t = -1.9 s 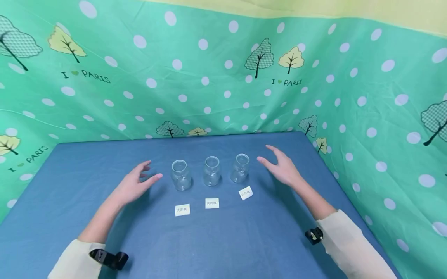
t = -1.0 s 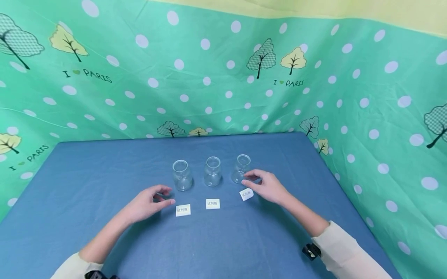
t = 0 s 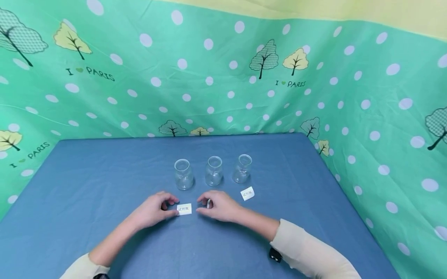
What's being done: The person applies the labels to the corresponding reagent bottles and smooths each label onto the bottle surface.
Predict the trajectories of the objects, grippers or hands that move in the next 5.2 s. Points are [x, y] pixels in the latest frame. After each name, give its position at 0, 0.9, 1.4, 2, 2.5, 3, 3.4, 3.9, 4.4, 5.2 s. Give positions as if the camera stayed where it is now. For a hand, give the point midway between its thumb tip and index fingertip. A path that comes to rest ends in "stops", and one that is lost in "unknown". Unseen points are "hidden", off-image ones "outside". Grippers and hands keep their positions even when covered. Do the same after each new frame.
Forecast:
white printed sticker label: [184, 209] [184, 209] [184, 205] [191, 199] [193, 198] [193, 197] [194, 200] [194, 200] [195, 199] [200, 190]
left hand: [174, 209] [174, 210] [174, 207] [179, 205] [181, 206] [184, 205] [189, 204] stops
right hand: [194, 209] [184, 209] [186, 208] [192, 202] [193, 201] [190, 202] [191, 203] [191, 202] [191, 203] [204, 195]

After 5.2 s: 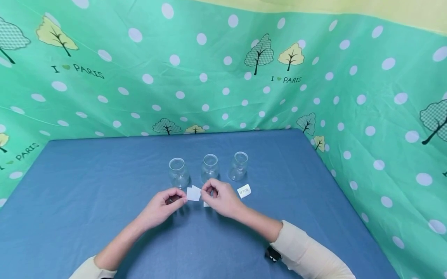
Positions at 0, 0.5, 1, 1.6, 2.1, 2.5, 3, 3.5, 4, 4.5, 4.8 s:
white printed sticker label: [196, 190] [200, 189] [205, 188] [206, 189] [206, 190] [207, 190] [205, 191] [205, 191] [202, 192] stops
pale label backing paper: [193, 195] [193, 195] [190, 198] [181, 201] [179, 203] stops
left hand: [183, 202] [182, 201] [180, 205] [173, 206] [168, 210] [168, 211] [168, 211] [173, 203] [185, 199] [193, 195] [194, 193]
right hand: [199, 194] [204, 191] [210, 189] [212, 190] [211, 191] [212, 191] [211, 192] [210, 192] [206, 192] [203, 192] [201, 194]

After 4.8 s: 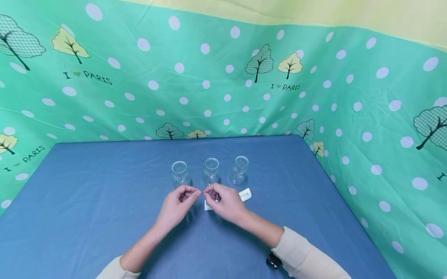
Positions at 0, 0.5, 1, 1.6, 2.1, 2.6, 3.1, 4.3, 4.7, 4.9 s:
white printed sticker label: [203, 193] [202, 190] [202, 191] [197, 191] [189, 190] [183, 188] [182, 186] stops
left hand: [196, 195] [195, 195] [193, 194] [188, 194] [179, 193] [174, 191] [172, 190] stops
right hand: [202, 196] [200, 200] [200, 200] [201, 190] [192, 190] [187, 188] [185, 186] stops

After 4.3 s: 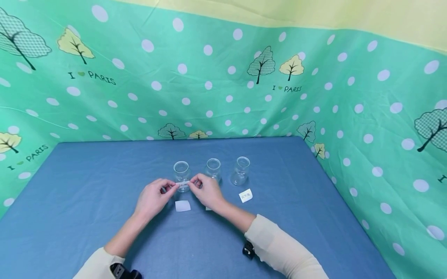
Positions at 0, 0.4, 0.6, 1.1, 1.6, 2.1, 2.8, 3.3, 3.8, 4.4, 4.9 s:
left hand: [173, 188] [173, 188] [173, 189] [171, 183] [172, 179] [172, 178] [172, 180] [173, 180] [171, 179] stops

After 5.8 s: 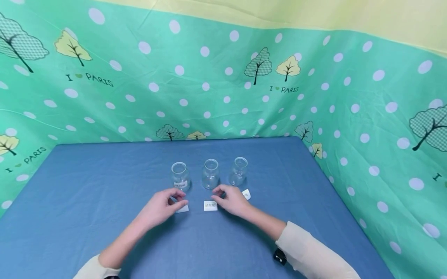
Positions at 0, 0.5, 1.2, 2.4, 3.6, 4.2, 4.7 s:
left hand: [183, 201] [200, 208] [202, 208] [204, 205] [208, 204] stops
right hand: [209, 196] [214, 201] [211, 207] [214, 199] [210, 202] [208, 202] [211, 199]

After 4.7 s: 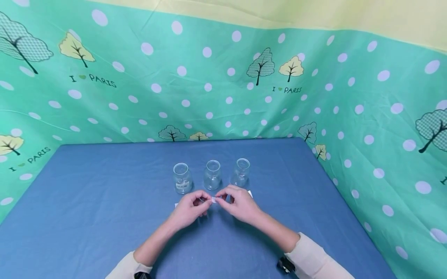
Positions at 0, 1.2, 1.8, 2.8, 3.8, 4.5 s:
white printed sticker label: [214, 199] [226, 185] [227, 185] [226, 187] stops
pale label backing paper: hidden [214, 194] [218, 198] [216, 201] [213, 204] [213, 205]
left hand: [209, 204] [204, 203] [211, 205] [209, 207] [205, 213] [204, 213]
right hand: [212, 200] [230, 186] [231, 184] [230, 187] [230, 190] [228, 190]

